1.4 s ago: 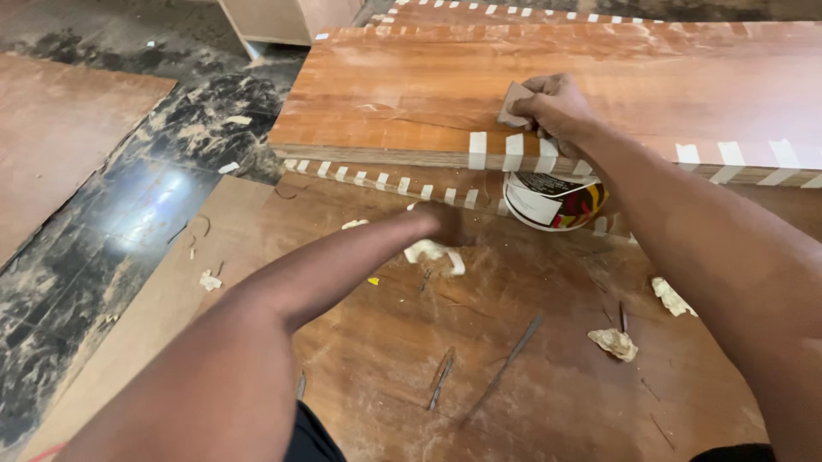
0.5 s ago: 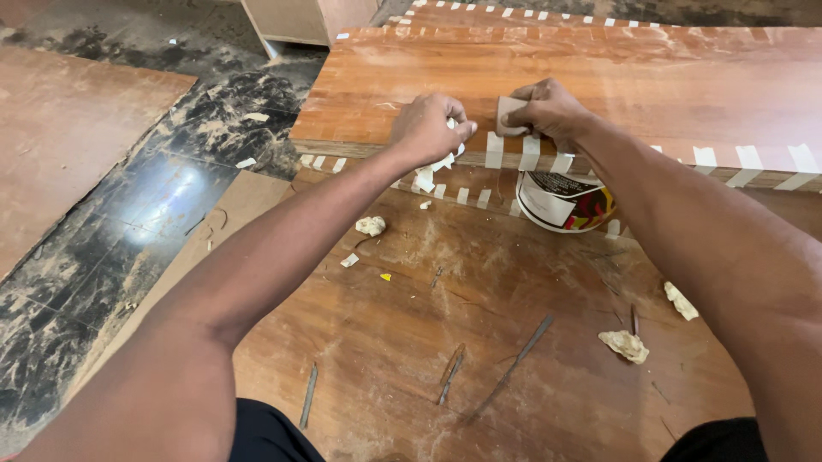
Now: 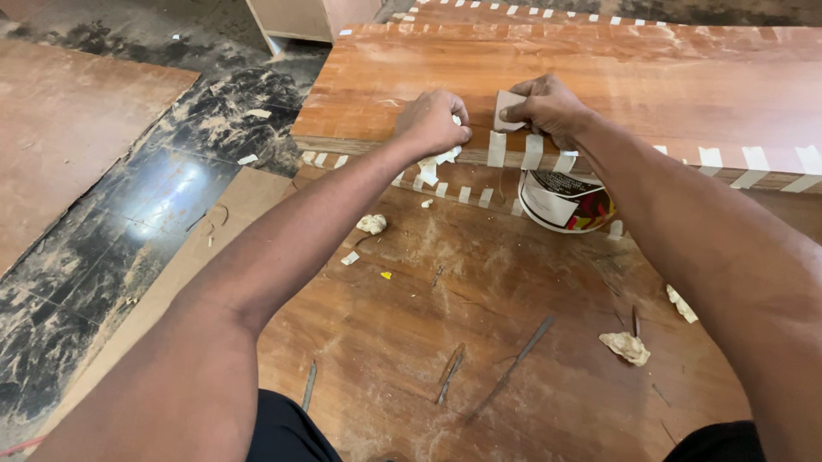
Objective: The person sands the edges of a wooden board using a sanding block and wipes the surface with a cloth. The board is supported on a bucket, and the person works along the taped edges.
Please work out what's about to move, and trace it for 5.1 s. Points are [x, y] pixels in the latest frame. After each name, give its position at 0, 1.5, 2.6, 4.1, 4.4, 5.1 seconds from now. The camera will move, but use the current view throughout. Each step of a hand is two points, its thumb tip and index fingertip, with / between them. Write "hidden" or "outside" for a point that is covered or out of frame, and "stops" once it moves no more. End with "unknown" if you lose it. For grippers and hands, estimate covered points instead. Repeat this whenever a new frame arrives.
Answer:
crumpled wad of masking tape: [437, 159] [441, 210] [476, 213] [462, 213] [464, 236] [443, 229]
small flat sanding piece: [510, 110] [573, 102] [554, 108] [593, 96] [591, 103] [588, 102]
left hand: [463, 134]/[461, 128] [481, 213]/[469, 209] [527, 179]/[519, 166] [503, 197]/[489, 201] [486, 218]/[509, 172] [483, 205]/[484, 215]
right hand: [502, 115]/[500, 106] [570, 97]/[570, 97] [553, 116]/[555, 98] [598, 91]/[599, 91] [594, 95]/[594, 94] [591, 94]/[593, 92]

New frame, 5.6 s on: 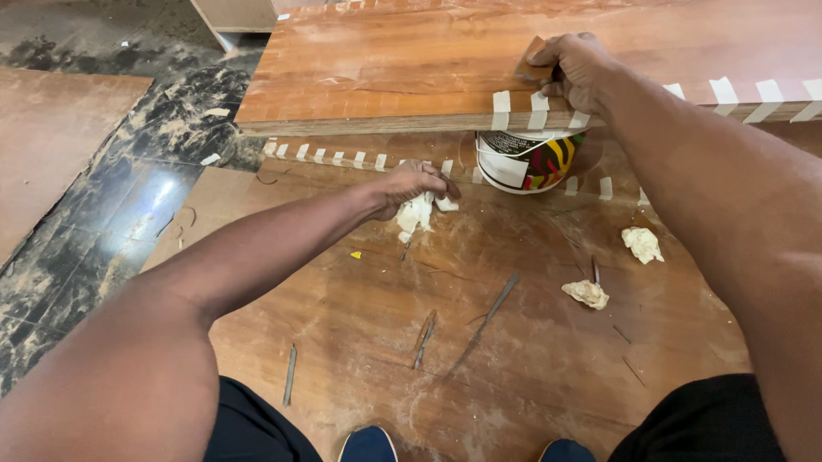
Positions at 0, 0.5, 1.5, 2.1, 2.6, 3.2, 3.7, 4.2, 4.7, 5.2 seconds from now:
crumpled wad of masking tape: [415, 213] [450, 182] [466, 167] [432, 115] [429, 121] [459, 122] [440, 222] [469, 240] [474, 180] [479, 117]
small flat sanding piece: [533, 60] [531, 60] [525, 61] [519, 72] [521, 77] [559, 52] [560, 63] [557, 68] stops
left hand: [448, 192]/[453, 196] [449, 154]/[441, 141] [485, 124]/[485, 128] [464, 123]/[461, 89] [478, 116]/[485, 80] [488, 97]/[479, 104] [471, 199]/[488, 150] [499, 215]/[495, 213] [493, 123]/[480, 103] [515, 89]/[519, 82]
right hand: [536, 53]/[534, 54] [536, 52]/[542, 56] [522, 66]/[518, 62] [515, 80]/[511, 73] [515, 80]/[514, 66] [561, 50]/[569, 49] [560, 58]/[567, 61] [556, 66]/[557, 54] [555, 80]/[549, 68] [556, 79]/[555, 68]

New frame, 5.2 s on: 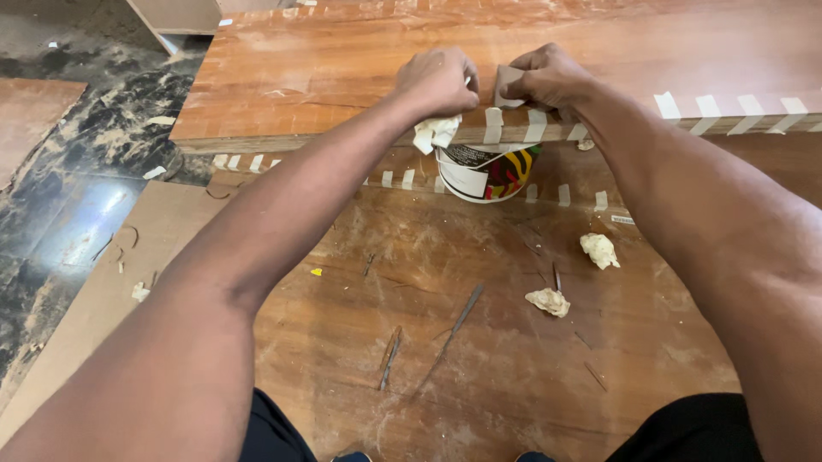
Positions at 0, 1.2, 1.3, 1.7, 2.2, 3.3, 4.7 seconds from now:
crumpled wad of masking tape: [437, 132] [435, 245] [431, 245] [422, 229] [428, 213] [480, 140] [496, 250]
small flat sanding piece: [509, 86] [532, 73] [532, 73] [531, 73] [545, 89] [566, 80] [563, 77]
left hand: [471, 104]/[475, 97] [463, 218]/[481, 165] [465, 215]/[482, 156] [446, 205]/[433, 185] [446, 170]/[449, 166] [514, 111]/[524, 109] [537, 247]/[533, 221]
right hand: [510, 92]/[509, 81] [535, 67]/[540, 66] [532, 68]/[541, 68] [533, 70]/[541, 67] [542, 87]/[542, 91] [562, 75]/[566, 75] [567, 72]/[566, 77]

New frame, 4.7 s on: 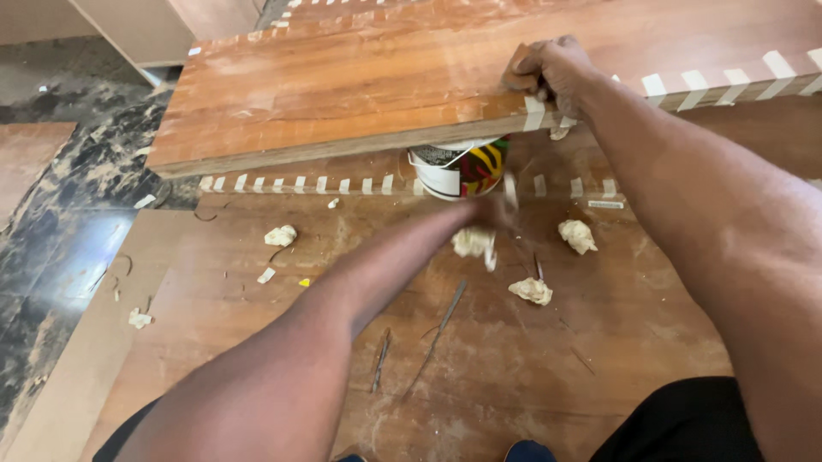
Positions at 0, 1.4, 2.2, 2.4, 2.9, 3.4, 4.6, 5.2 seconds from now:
crumpled wad of masking tape: [475, 244] [283, 145] [358, 204] [358, 212] [354, 241] [467, 138] [285, 100] [290, 102]
small flat sanding piece: [519, 69] [609, 60] [601, 65] [600, 68] [645, 50] [805, 76] [756, 149] hidden
long wooden board with taped edges: [501, 67] [466, 71] [440, 86] [440, 86] [440, 86] [440, 86] [483, 60] [469, 63]
left hand: [514, 238]/[509, 212] [362, 167]/[337, 121] [366, 176]/[373, 183] [364, 178]/[370, 184] [376, 205]/[364, 213] [480, 110]/[488, 99] [351, 122]/[348, 83] [348, 129]/[352, 75]
right hand: [522, 64]/[522, 69] [620, 50]/[609, 57] [612, 51]/[605, 57] [607, 56]/[606, 63] [666, 32]/[650, 38] outside/[811, 51] [755, 102]/[754, 123] [734, 158]/[738, 162]

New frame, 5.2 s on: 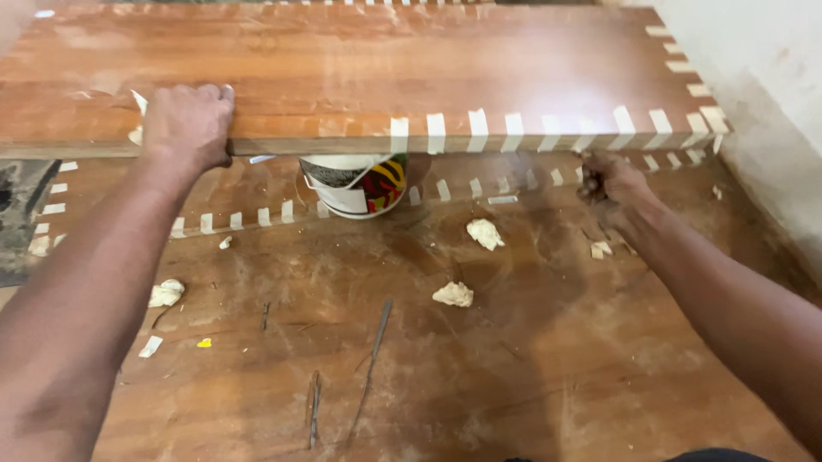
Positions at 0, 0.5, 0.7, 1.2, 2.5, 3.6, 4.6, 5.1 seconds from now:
crumpled wad of masking tape: [139, 123] [270, 123] [329, 123] [498, 123] [418, 220] [448, 210] [326, 129] [318, 132]
small flat sanding piece: hidden hidden hidden hidden hidden [492, 220] [433, 93] [410, 94]
long wooden board with taped edges: [353, 77] [370, 74] stops
left hand: [222, 152]/[220, 92] [239, 155]/[197, 119] [323, 121]/[284, 94] [539, 121]/[536, 71] [463, 192]/[461, 176] [475, 195]/[472, 187] [345, 100]/[340, 82] [383, 145]/[359, 81]
right hand: [584, 158]/[587, 161] [606, 137]/[606, 147] [592, 113]/[593, 117] [540, 104]/[526, 110] [503, 200]/[499, 202] [497, 211]/[486, 191] [433, 101]/[430, 91] [410, 99]/[410, 95]

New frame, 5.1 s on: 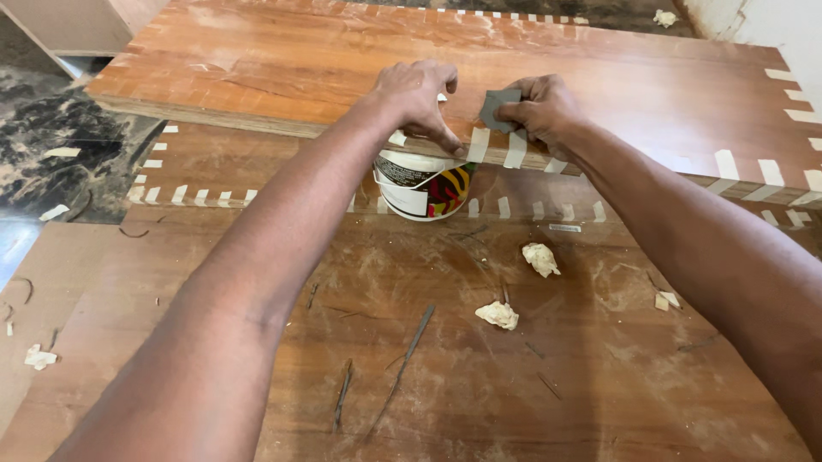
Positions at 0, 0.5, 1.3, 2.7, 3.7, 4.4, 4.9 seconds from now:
crumpled wad of masking tape: [401, 135] [405, 136] [408, 138] [424, 213] [464, 238] [463, 188] [442, 165]
small flat sanding piece: [498, 109] [501, 111] [486, 110] [556, 108] [552, 108] [543, 109] [538, 106]
left hand: [461, 157]/[449, 91] [466, 157]/[448, 99] [467, 156]/[450, 95] [460, 196]/[454, 194] [483, 210]/[482, 220] [499, 141]/[478, 162] [489, 154]/[469, 128]
right hand: [497, 114]/[498, 109] [499, 113]/[497, 102] [487, 120]/[486, 112] [557, 107]/[560, 106] [552, 110]/[553, 107] [538, 118]/[540, 108] [532, 117]/[531, 105]

